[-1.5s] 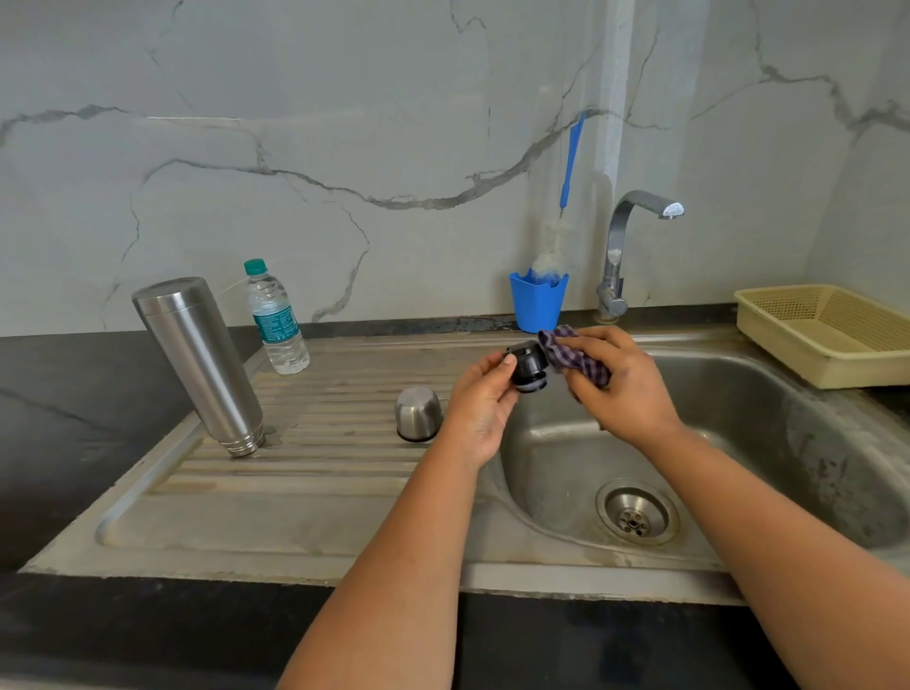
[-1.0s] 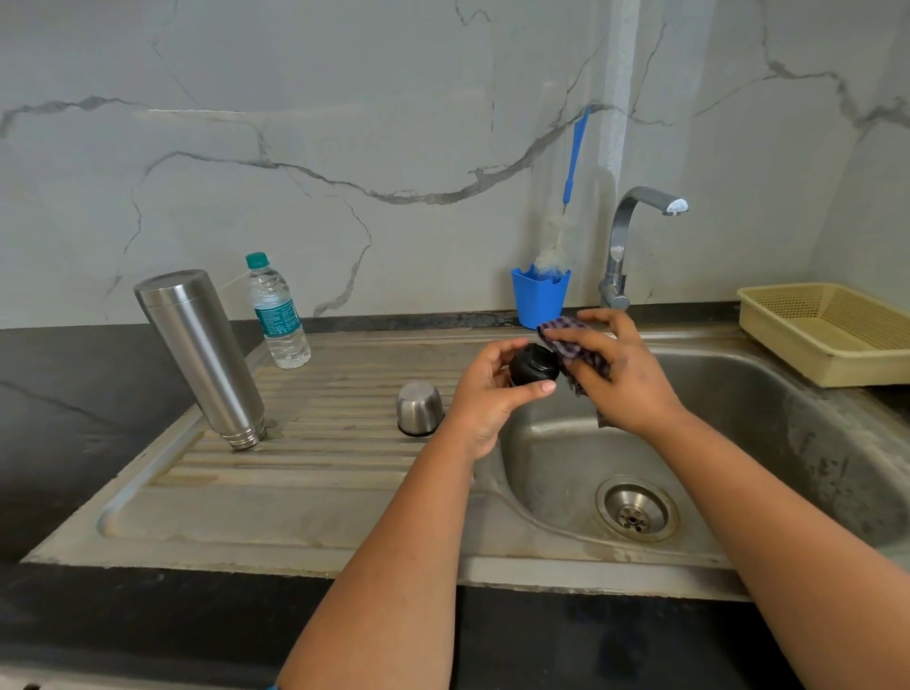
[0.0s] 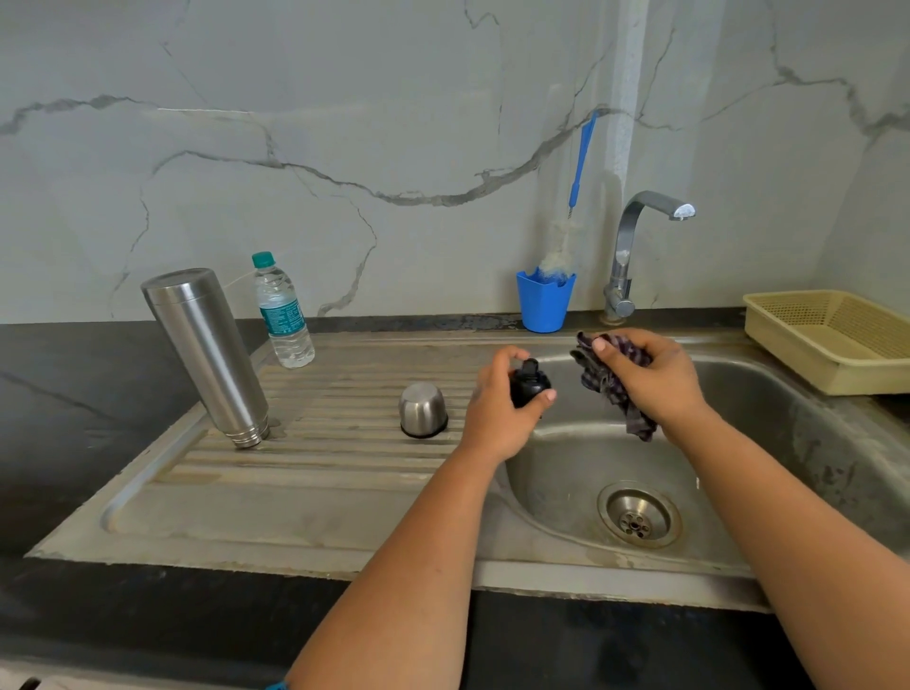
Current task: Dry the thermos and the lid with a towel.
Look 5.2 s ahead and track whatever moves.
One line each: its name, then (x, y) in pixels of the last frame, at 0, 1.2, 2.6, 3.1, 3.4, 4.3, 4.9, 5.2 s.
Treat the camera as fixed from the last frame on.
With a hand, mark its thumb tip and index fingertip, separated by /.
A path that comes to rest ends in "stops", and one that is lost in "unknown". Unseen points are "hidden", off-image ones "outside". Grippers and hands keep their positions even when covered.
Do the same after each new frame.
black thermos stopper: (529, 383) (536, 385) (529, 388) (507, 382) (517, 385) (522, 366) (521, 379) (456, 385)
purple checkered towel: (611, 381) (565, 362) (555, 352) (548, 376) (559, 367) (572, 413) (587, 403) (520, 394)
left hand: (554, 391)/(533, 355) (551, 399)/(536, 368) (562, 402)/(537, 370) (536, 390)/(509, 366) (550, 402)/(519, 374) (541, 369)/(514, 353) (547, 385)/(520, 359) (480, 392)/(455, 366)
right hand: (597, 339)/(597, 338) (559, 383)/(549, 374) (574, 390)/(545, 366) (558, 400)/(531, 386) (565, 394)/(537, 376) (561, 379)/(550, 371) (571, 363)/(556, 374) (513, 357)/(510, 367)

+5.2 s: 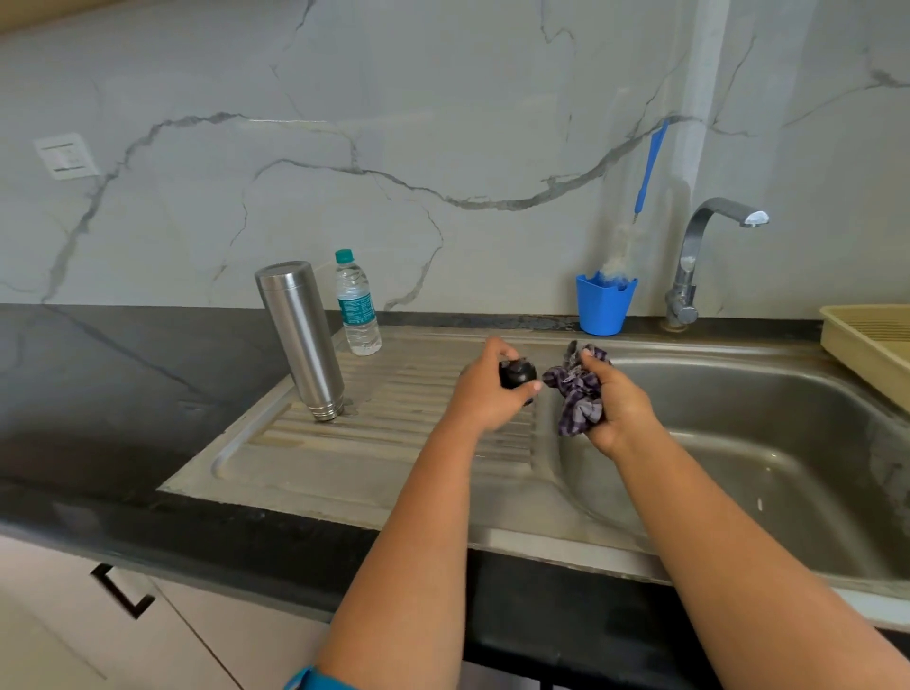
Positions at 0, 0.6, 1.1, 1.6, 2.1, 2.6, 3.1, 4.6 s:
black thermos stopper: (518, 376) (397, 397) (404, 394) stops
steel thermos cup lid: (481, 399) (481, 399) (481, 399) (514, 372) (592, 378) (592, 360) (610, 367) (633, 378)
purple checkered towel: (577, 390) (561, 382) (574, 384) (617, 368) (684, 367) (622, 377) (628, 376) (643, 371)
left hand: (539, 385)/(516, 359) (395, 420)/(398, 385) (436, 391)/(394, 322) (538, 393)/(503, 363) (593, 367)/(578, 370) (608, 356)/(602, 339) (605, 348)/(614, 351) (628, 360)/(637, 377)
right hand: (572, 354)/(568, 364) (554, 354)/(567, 353) (567, 358)/(578, 353) (639, 327)/(630, 329) (675, 363)/(683, 345) (625, 339)/(603, 337) (631, 337)/(605, 335) (651, 336)/(633, 332)

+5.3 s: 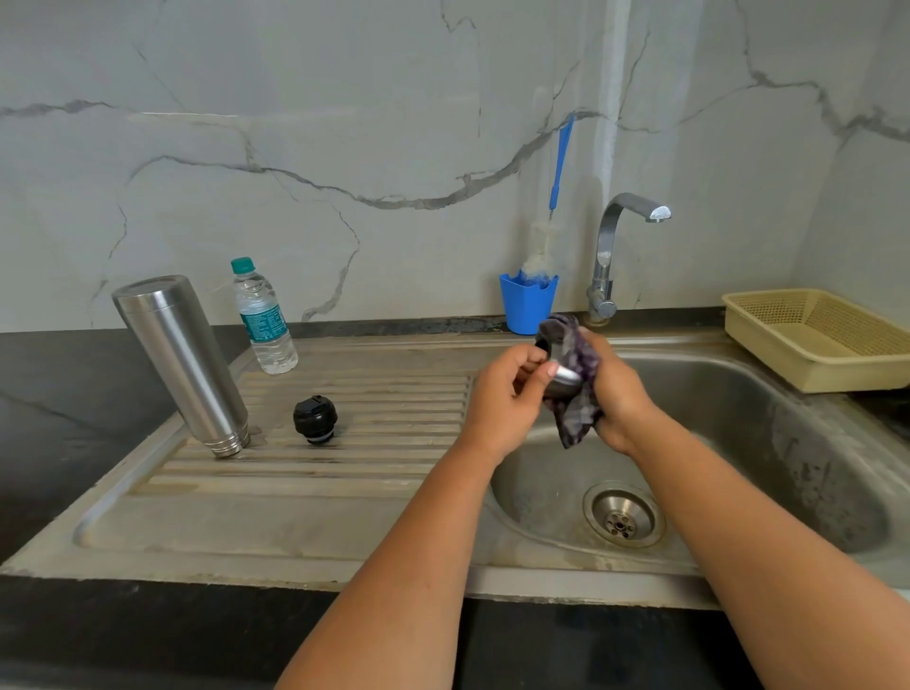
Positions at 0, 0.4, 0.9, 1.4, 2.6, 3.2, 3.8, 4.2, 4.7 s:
steel thermos cup lid: (559, 370) (564, 369) (511, 350) (500, 347) (502, 347) (493, 341) (501, 342) (507, 333) (509, 346)
purple checkered towel: (574, 387) (584, 411) (574, 389) (523, 358) (519, 395) (534, 334) (543, 328) (546, 339) (542, 366)
left hand: (549, 366)/(553, 367) (546, 376)/(543, 365) (541, 367)/(503, 345) (492, 348)/(499, 331) (505, 353)/(494, 335) (492, 330)/(499, 341) (490, 319)/(505, 333) (478, 317)/(504, 335) (505, 331)/(513, 333)
right hand: (571, 338)/(544, 345) (567, 338)/(546, 369) (556, 357)/(544, 361) (533, 394)/(521, 341) (518, 408)/(494, 368) (530, 372)/(504, 351) (534, 371)/(513, 350) (534, 372)/(517, 347) (536, 385)/(519, 347)

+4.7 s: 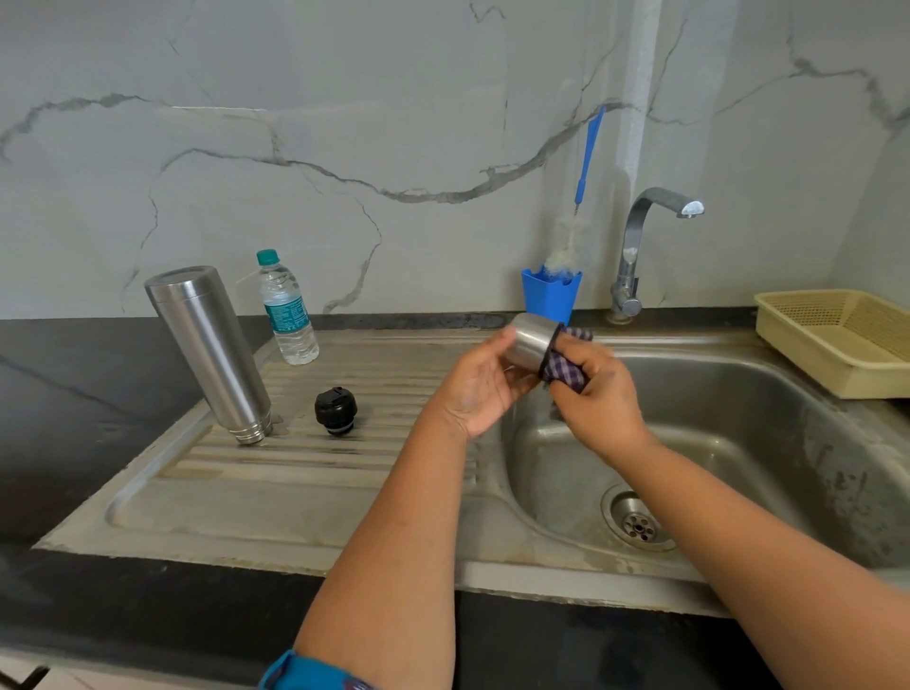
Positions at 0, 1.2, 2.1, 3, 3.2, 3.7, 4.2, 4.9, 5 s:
steel thermos cup lid: (532, 343) (518, 369) (430, 401) (421, 413) stops
purple checkered towel: (566, 364) (553, 353) (550, 397) (562, 397) (615, 387) (869, 314) (858, 348) stops
left hand: (530, 328)/(537, 330) (536, 338)/(531, 361) (446, 426)/(431, 379) (542, 364)/(540, 377) (601, 350)/(601, 352) (835, 297)/(808, 286) (854, 330)/(825, 321) (789, 318)/(757, 283) (737, 309)/(706, 280)
right hand: (559, 383)/(542, 345) (553, 388)/(531, 376) (553, 386)/(547, 393) (574, 367)/(551, 360) (628, 354)/(610, 367) (898, 272)/outside (886, 342)/(847, 332) (804, 301)/(806, 297) (742, 300)/(754, 303)

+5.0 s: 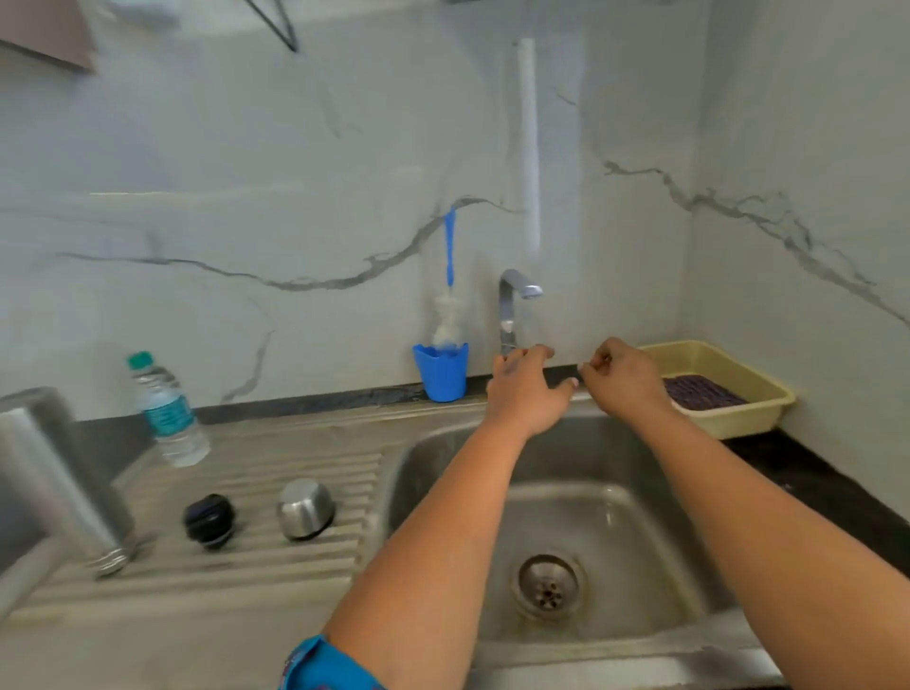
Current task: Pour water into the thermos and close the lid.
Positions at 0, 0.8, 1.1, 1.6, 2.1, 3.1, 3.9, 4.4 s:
steel thermos body: (60, 479) (62, 481) (59, 475) (265, 505) (282, 529) (312, 533) (338, 531) (351, 525)
left hand: (575, 377)/(552, 351) outside outside/(26, 458) (234, 576)/(236, 504) (249, 606)/(252, 522) (255, 608)/(246, 545) (185, 415)/(127, 408) (186, 413)/(153, 402)
right hand: (584, 366)/(594, 368) (74, 421)/(110, 431) (58, 424)/(61, 462) (229, 600)/(269, 467) (254, 632)/(293, 489) (291, 643)/(323, 492) (317, 632)/(317, 532) (326, 625)/(328, 535)

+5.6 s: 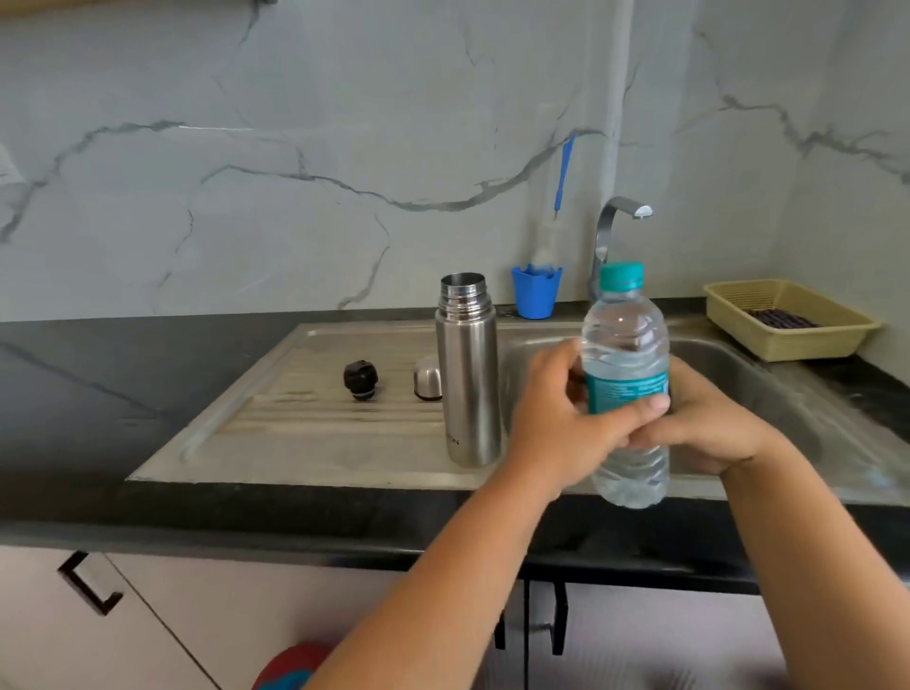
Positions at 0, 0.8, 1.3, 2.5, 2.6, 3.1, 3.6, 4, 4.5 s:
clear plastic water bottle: (626, 388) (611, 369) (599, 361) (520, 254) (522, 255) (532, 242) stops
teal bottle cap: (621, 276) (585, 292) (604, 273) (349, 356) (345, 354) (358, 357) stops
left hand: (679, 407)/(624, 345) (648, 282)/(598, 293) (614, 268)/(608, 258) (355, 349)/(368, 351) (363, 350)/(375, 354) (374, 353)/(388, 358) stops
right hand: (620, 448)/(578, 377) (586, 408)/(607, 335) (572, 395)/(594, 336) (521, 295)/(516, 240) (523, 294)/(517, 239) (540, 279)/(527, 221) stops

